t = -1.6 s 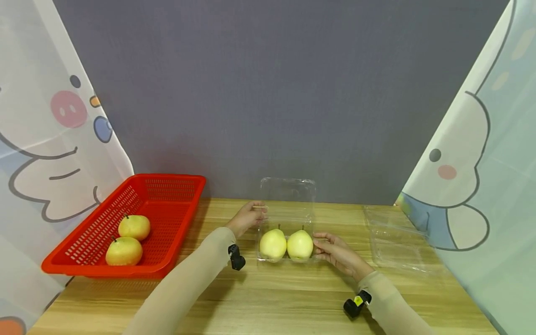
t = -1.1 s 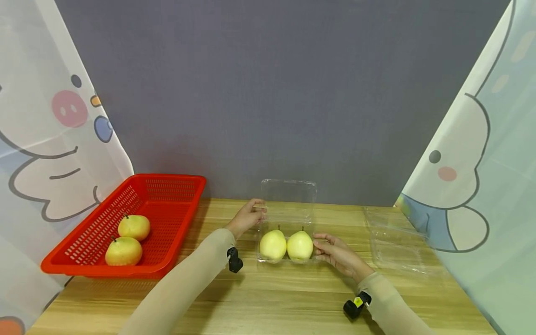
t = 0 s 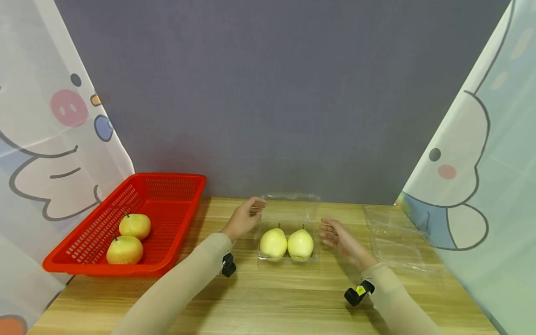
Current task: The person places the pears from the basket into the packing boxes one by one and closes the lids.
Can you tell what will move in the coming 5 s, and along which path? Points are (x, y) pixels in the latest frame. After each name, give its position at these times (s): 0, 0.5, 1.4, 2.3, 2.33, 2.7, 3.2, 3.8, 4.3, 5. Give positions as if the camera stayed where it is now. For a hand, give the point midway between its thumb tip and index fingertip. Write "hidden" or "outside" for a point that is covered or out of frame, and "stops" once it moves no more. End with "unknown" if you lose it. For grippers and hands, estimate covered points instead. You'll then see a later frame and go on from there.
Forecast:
left hand: (263, 212) (262, 214) (268, 223) (268, 231) (268, 231) (267, 234) (267, 242) (256, 235) (256, 253) (258, 257)
right hand: (328, 222) (329, 212) (323, 219) (315, 236) (315, 236) (315, 241) stops

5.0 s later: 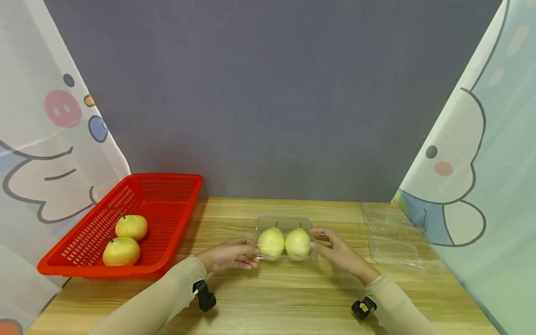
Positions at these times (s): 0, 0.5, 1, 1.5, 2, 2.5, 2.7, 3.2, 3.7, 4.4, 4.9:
left hand: (255, 257) (255, 256) (255, 256) (255, 256) (255, 256) (255, 257) (255, 257) (255, 256) (255, 253) (255, 242) (262, 243)
right hand: (312, 241) (318, 246) (316, 254) (315, 260) (315, 260) (315, 260) (315, 260) (315, 259) (316, 254) (318, 242) (311, 245)

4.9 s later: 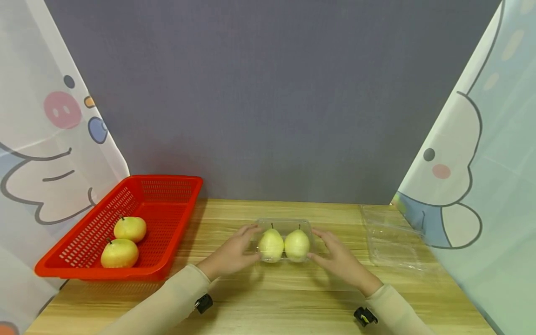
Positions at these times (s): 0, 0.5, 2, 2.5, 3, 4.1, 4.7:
clear plastic box with two pears: (283, 241) (284, 241) (296, 237) (303, 235) (309, 232) (311, 232) (314, 231)
left hand: (261, 245) (263, 248) (278, 243) (286, 241) (293, 238) (296, 244) (301, 242)
right hand: (310, 246) (305, 252) (318, 248) (326, 246) (332, 242) (336, 241) (339, 239)

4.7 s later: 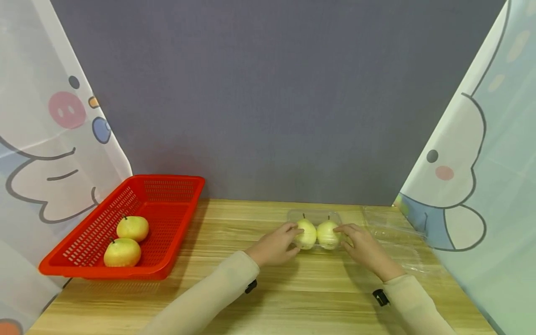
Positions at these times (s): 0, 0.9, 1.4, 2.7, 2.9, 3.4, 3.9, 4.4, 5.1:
clear plastic box with two pears: (316, 232) (322, 221) (324, 216) (327, 212) stops
left hand: (302, 243) (310, 230) (313, 224) (317, 218) (316, 218) (319, 221) (326, 227) (347, 241) (369, 258)
right hand: (341, 240) (347, 230) (350, 224) (353, 218) (353, 218) (349, 218) (353, 219) (375, 229) (424, 245)

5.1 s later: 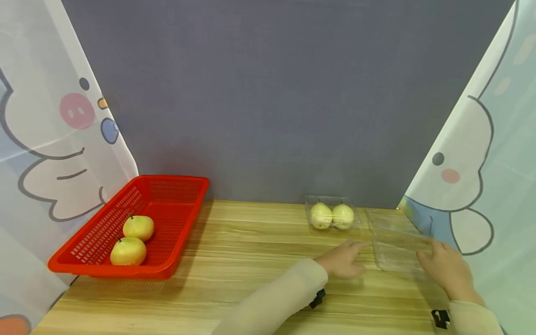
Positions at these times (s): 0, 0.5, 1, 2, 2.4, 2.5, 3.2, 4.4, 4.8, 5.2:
empty clear plastic clamshell box: (401, 246) (401, 246) (402, 245) (403, 244) (403, 243) (403, 241) (398, 234) (374, 226) (361, 224) (346, 222)
left hand: (373, 261) (381, 268) (382, 268) (380, 256) (380, 254) (379, 252) (372, 237) (347, 233) (335, 232) (320, 232)

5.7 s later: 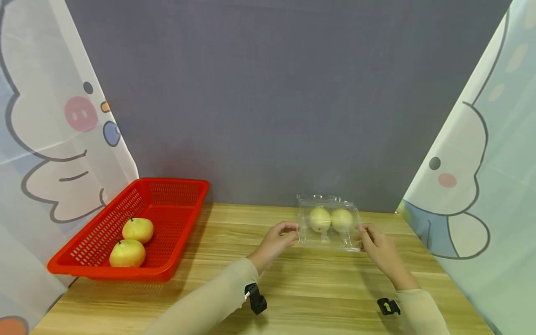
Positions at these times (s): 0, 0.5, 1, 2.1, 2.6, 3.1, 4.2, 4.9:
empty clear plastic clamshell box: (328, 223) (312, 224) (298, 224) (279, 230) (279, 234) stops
left hand: (300, 234) (282, 236) (268, 238) (249, 242) (247, 244) (248, 249) stops
right hand: (361, 232) (342, 235) (329, 235) (307, 240) (305, 243) (305, 248) (306, 243) (305, 242)

